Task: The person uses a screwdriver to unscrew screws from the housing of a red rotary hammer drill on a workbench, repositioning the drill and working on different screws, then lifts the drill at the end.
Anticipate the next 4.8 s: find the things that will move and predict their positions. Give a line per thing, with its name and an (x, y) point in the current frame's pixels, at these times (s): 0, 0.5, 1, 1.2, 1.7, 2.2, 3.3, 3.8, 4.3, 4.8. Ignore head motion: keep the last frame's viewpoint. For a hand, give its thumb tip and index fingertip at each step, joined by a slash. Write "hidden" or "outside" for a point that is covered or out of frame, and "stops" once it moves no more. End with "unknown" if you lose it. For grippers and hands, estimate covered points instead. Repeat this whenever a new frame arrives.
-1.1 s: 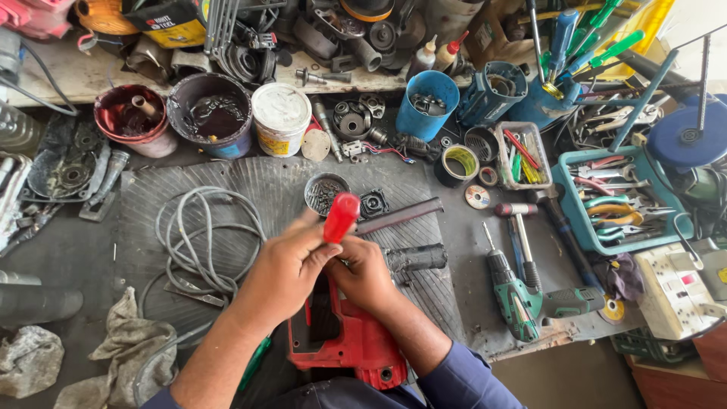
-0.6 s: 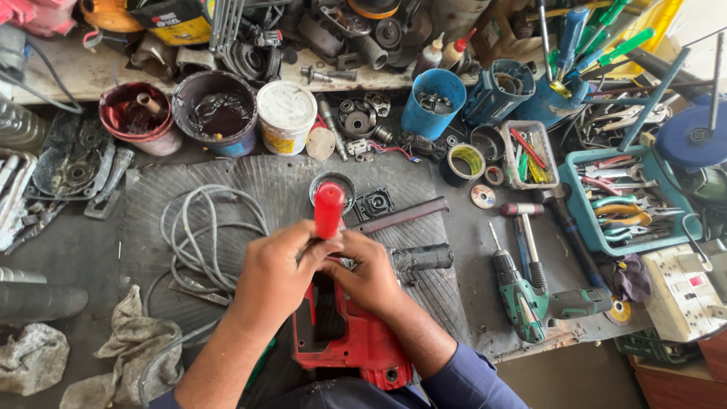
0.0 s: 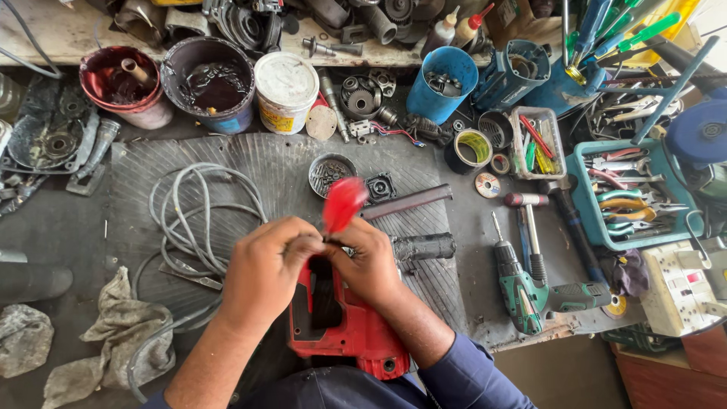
red-handled screwdriver: (338, 217) (397, 168) (473, 200) (465, 194) (448, 192) (455, 185) (391, 153) (289, 228) (303, 219) (196, 350)
red rotary hammer drill: (359, 316) (358, 315) (361, 307) (359, 307) (359, 308) (358, 308) (360, 312) (351, 299) (357, 301) (340, 318)
left hand: (321, 241)/(305, 234) (319, 252)/(312, 227) (320, 255)/(318, 244) (314, 260)/(318, 247) (306, 258)/(322, 245) (330, 183)/(328, 167) (335, 292)/(329, 273) (348, 358)/(338, 325) (330, 346)/(327, 342) outside/(246, 369)
right hand: (325, 246)/(323, 231) (342, 226)/(341, 206) (379, 212)/(387, 200) (374, 212)/(382, 201) (362, 218)/(369, 203) (369, 213)/(377, 200) (354, 210)/(357, 195) (358, 277)/(356, 263) (364, 271)/(365, 262) (261, 405)/(253, 388)

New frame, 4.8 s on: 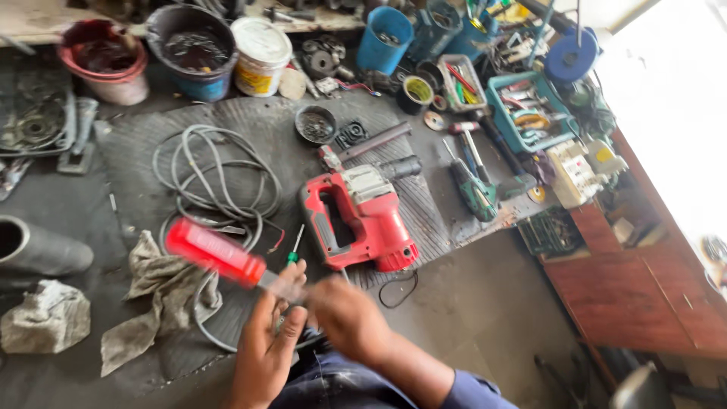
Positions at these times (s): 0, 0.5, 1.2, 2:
red-handled screwdriver: (250, 270) (261, 310) (370, 247) (244, 54)
red rotary hammer drill: (363, 216) (358, 213) (457, 212) (453, 198)
left hand: (293, 312)/(291, 285) (232, 357)/(225, 339) (306, 242)/(316, 224) (268, 163)/(262, 142)
right hand: (316, 302)/(309, 286) (355, 268)/(344, 242) (440, 263)/(441, 245) (429, 250)/(436, 225)

